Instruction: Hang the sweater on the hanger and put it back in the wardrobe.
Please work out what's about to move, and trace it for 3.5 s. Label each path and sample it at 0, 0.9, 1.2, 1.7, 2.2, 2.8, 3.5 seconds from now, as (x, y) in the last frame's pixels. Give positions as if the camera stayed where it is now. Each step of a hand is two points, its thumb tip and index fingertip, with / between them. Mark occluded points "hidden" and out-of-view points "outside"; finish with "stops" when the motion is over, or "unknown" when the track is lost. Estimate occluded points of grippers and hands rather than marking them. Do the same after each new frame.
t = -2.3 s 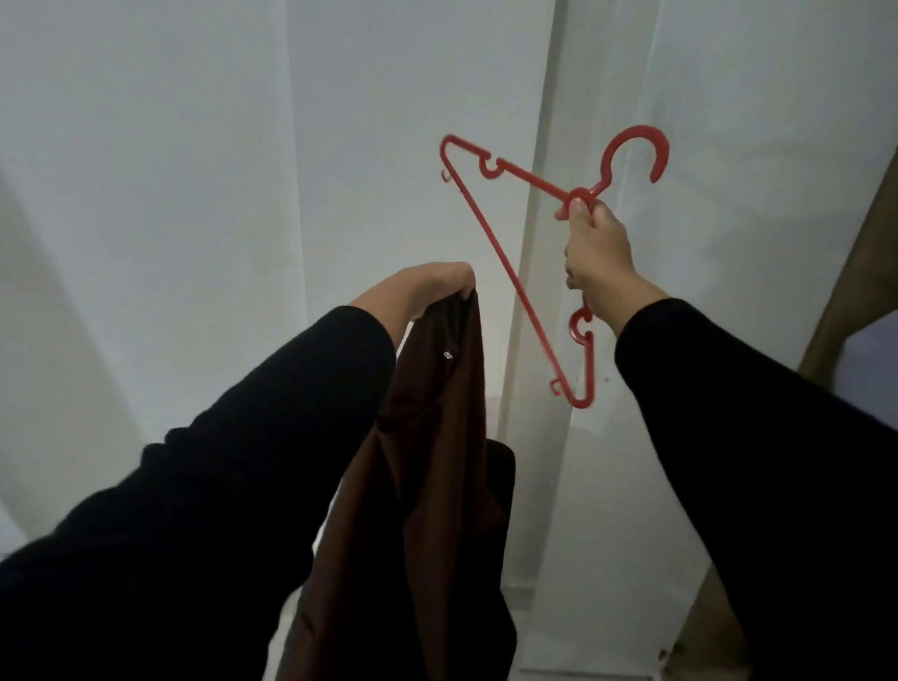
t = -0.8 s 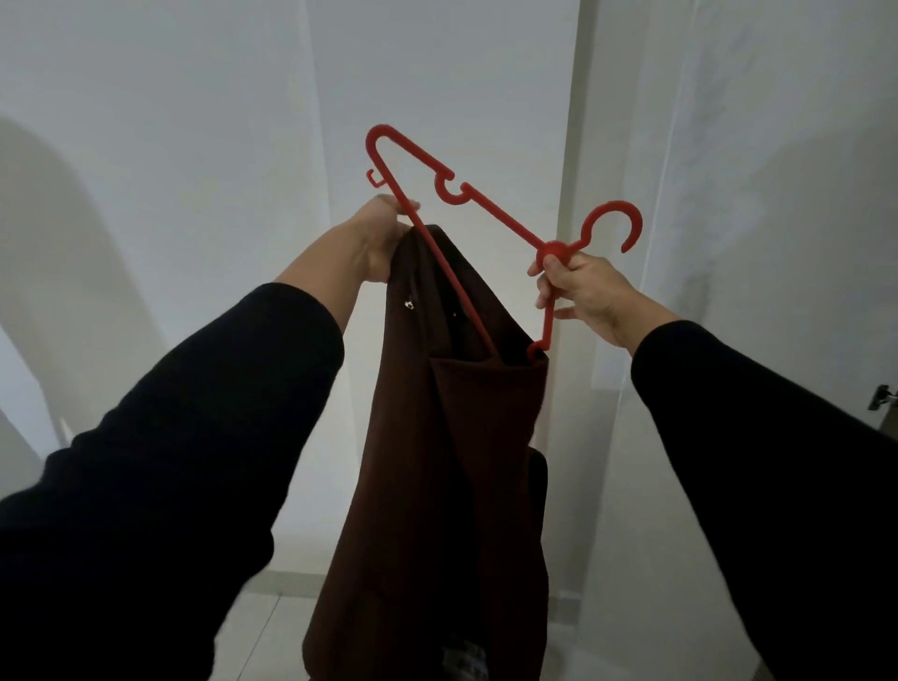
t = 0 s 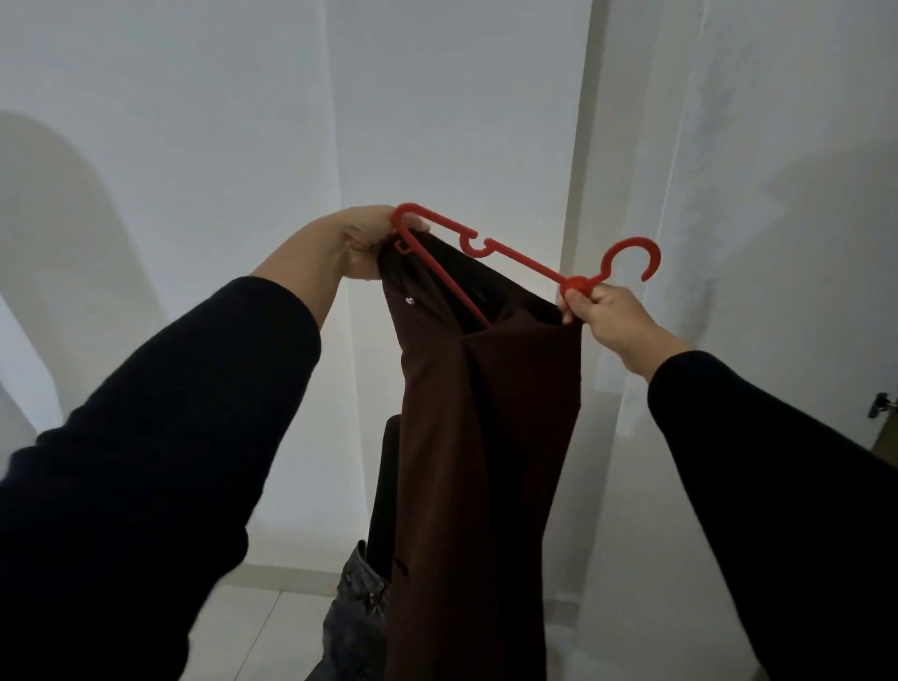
red plastic hanger: (574, 286) (556, 266) (565, 243) (584, 241) (567, 226) (719, 211) outside
dark brown sweater: (477, 463) (495, 474) (504, 482) (515, 468) (472, 468) (582, 528) outside
left hand: (431, 236)/(427, 240) (469, 262)/(472, 258) (464, 234)/(458, 240) (394, 266)/(392, 274) (470, 259)/(452, 279) (582, 264)/(575, 267) (869, 298)/(826, 290)
right hand: (565, 287)/(552, 310) (552, 271)/(553, 281) (557, 242)/(558, 259) (574, 240)/(574, 257) (556, 220)/(557, 238) (856, 312)/(875, 313) outside

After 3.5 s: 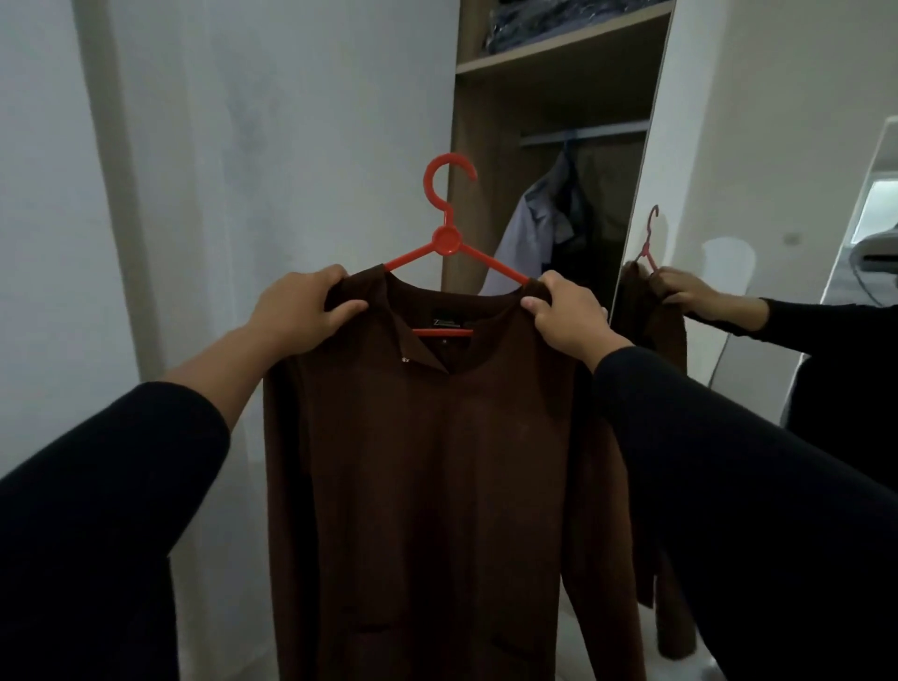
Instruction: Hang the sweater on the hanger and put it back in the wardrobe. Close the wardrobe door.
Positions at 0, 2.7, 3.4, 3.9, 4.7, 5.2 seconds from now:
red plastic hanger: (446, 240) (604, 149) hidden hidden hidden hidden
dark brown sweater: (442, 491) (548, 290) (479, 309) stops
white wardrobe door: (337, 211) (337, 211) (337, 211) (337, 211) (329, 272) (411, 280)
left hand: (365, 299)/(342, 295) (544, 206)/(548, 201) (346, 194)/(346, 179) (230, 212)/(211, 193) (240, 210)/(245, 224) (400, 228)/(392, 219)
right hand: (523, 294)/(530, 296) (579, 166)/(587, 170) (430, 223)/(439, 203) (293, 299)/(280, 273) (248, 348)/(238, 313) (379, 373)/(397, 371)

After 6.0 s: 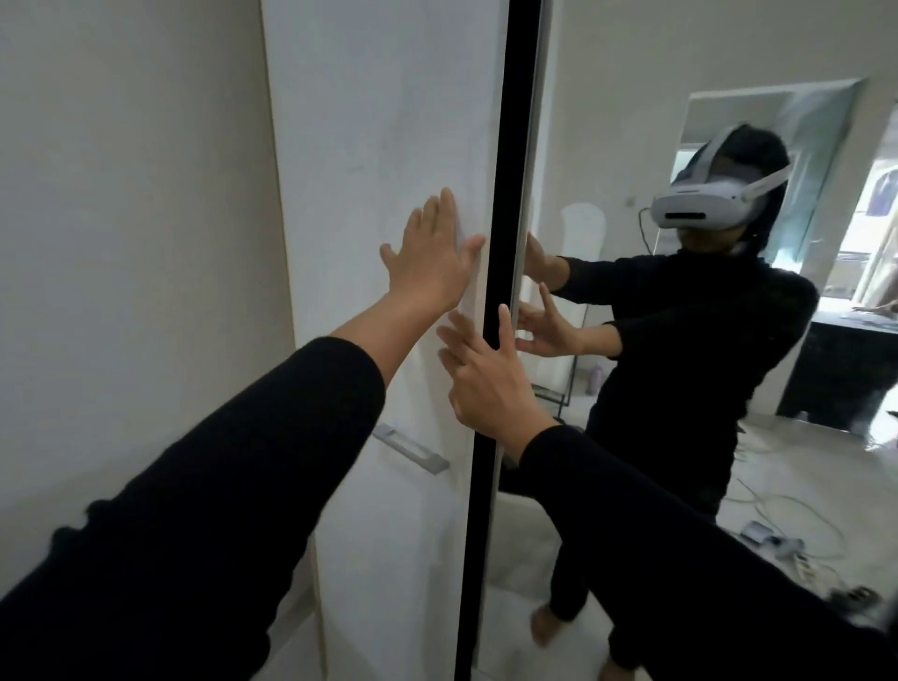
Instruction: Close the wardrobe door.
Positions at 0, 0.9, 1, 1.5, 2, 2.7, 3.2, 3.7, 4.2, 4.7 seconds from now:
white wardrobe door: (379, 281) (345, 282) stops
left hand: (475, 233)/(441, 189) (568, 251)/(554, 191) (644, 256)/(640, 192) outside outside outside unknown
right hand: (454, 379)/(447, 343) (551, 403)/(552, 354) (616, 421)/(613, 367) outside outside outside unknown

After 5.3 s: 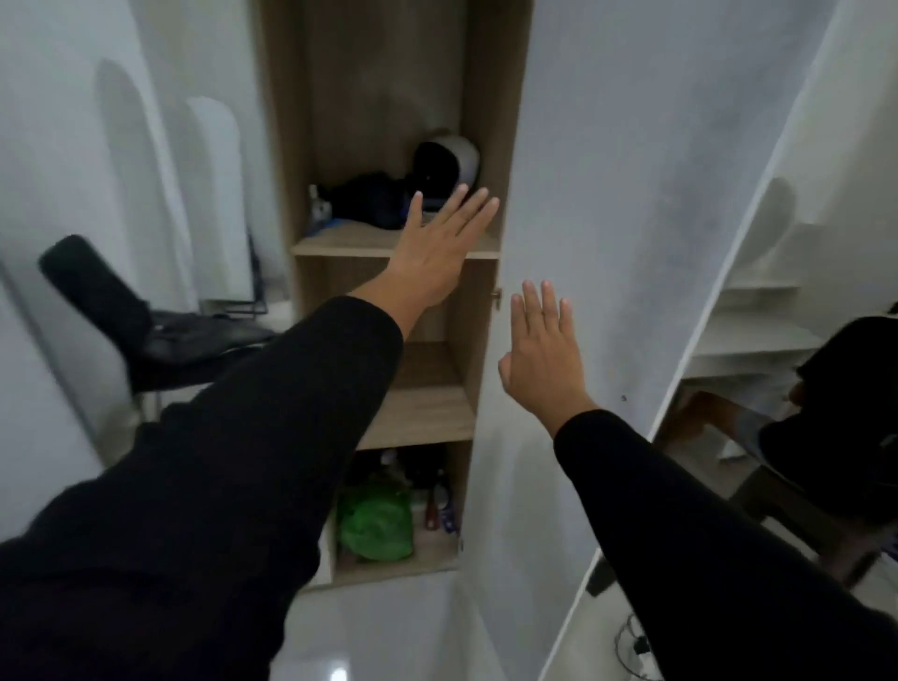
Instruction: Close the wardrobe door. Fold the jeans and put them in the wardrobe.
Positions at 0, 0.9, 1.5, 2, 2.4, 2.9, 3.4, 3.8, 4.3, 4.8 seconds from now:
right hand: (511, 351)/(521, 293) outside outside outside outside outside outside unknown

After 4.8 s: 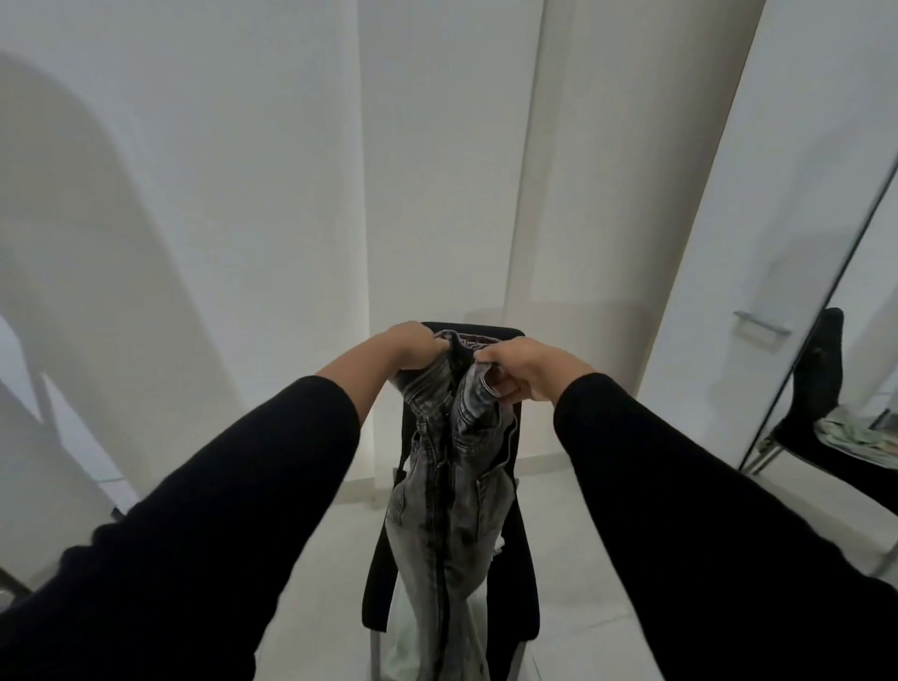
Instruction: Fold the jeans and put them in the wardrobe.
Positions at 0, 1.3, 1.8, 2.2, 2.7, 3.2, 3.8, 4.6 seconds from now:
dark gray jeans: (449, 513) (418, 438) (423, 436) (440, 444) (411, 439) (377, 371) (402, 376) (460, 443)
left hand: (446, 339)/(429, 356) (394, 259)/(388, 231) (385, 245)/(363, 226) (378, 346)/(381, 343) (365, 325)/(373, 330) (349, 204)/(366, 216) (307, 188)/(315, 199) (378, 303)/(357, 349)
right hand: (477, 357)/(477, 367) (470, 319)/(510, 278) (461, 278)/(461, 280) (452, 250)/(458, 254) (453, 223)/(474, 235) (458, 336)/(456, 335) (450, 343)/(444, 333) (443, 266)/(455, 272)

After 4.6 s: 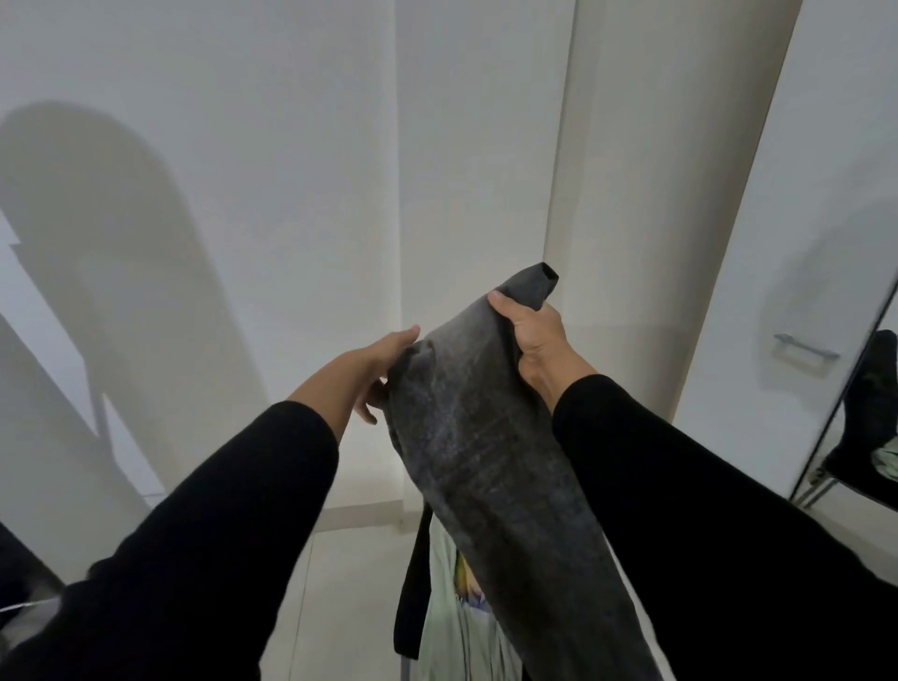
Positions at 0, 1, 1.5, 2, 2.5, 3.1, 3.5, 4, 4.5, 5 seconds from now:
dark gray jeans: (505, 463) (460, 441) (437, 449) (468, 462) (539, 466) (453, 448) (429, 461) (460, 444) (466, 461) (494, 474)
left hand: (422, 328)/(400, 372) (399, 258)/(411, 265) (375, 256)/(374, 271) (424, 314)/(382, 296) (454, 351)/(440, 372) (440, 283)/(462, 298) (441, 295)/(444, 297) (405, 294)/(427, 301) (444, 292)/(445, 303) (437, 313)/(443, 331)
right hand: (485, 293)/(495, 298) (549, 292)/(565, 286) (516, 358)/(499, 352) (478, 316)/(485, 319) (530, 269)/(537, 282) (562, 328)/(540, 363) (511, 342)/(517, 333) (508, 296)/(493, 313) (518, 331)/(557, 358) (511, 348)/(522, 347)

